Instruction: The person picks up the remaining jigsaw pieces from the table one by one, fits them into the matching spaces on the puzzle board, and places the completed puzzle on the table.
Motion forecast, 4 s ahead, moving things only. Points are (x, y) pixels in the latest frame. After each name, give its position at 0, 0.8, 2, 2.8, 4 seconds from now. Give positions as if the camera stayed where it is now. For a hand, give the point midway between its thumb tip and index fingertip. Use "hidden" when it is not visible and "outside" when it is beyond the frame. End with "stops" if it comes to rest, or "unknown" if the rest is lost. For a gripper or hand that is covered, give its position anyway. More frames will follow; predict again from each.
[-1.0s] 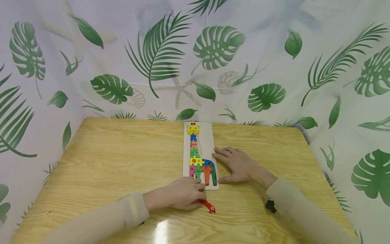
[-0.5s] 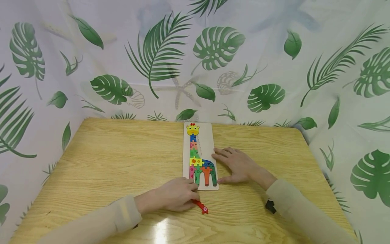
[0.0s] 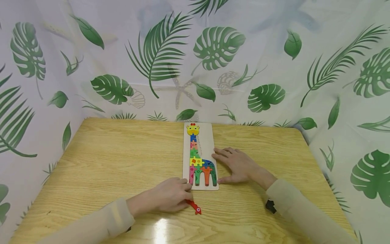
long red puzzle piece: (193, 205) (181, 200) (175, 191) stops
left hand: (196, 196) (187, 191) (183, 180) (180, 180) (184, 182)

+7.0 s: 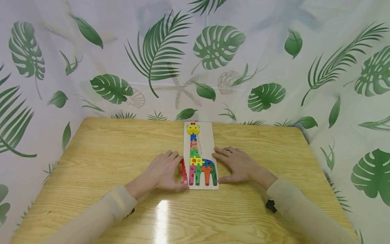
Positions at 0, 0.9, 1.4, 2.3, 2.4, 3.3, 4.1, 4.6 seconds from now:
long red puzzle piece: (183, 171) (188, 161) (190, 156) (193, 150) (193, 149) (197, 145) stops
left hand: (193, 167) (197, 159) (199, 154) (201, 149) (202, 148) (205, 144) stops

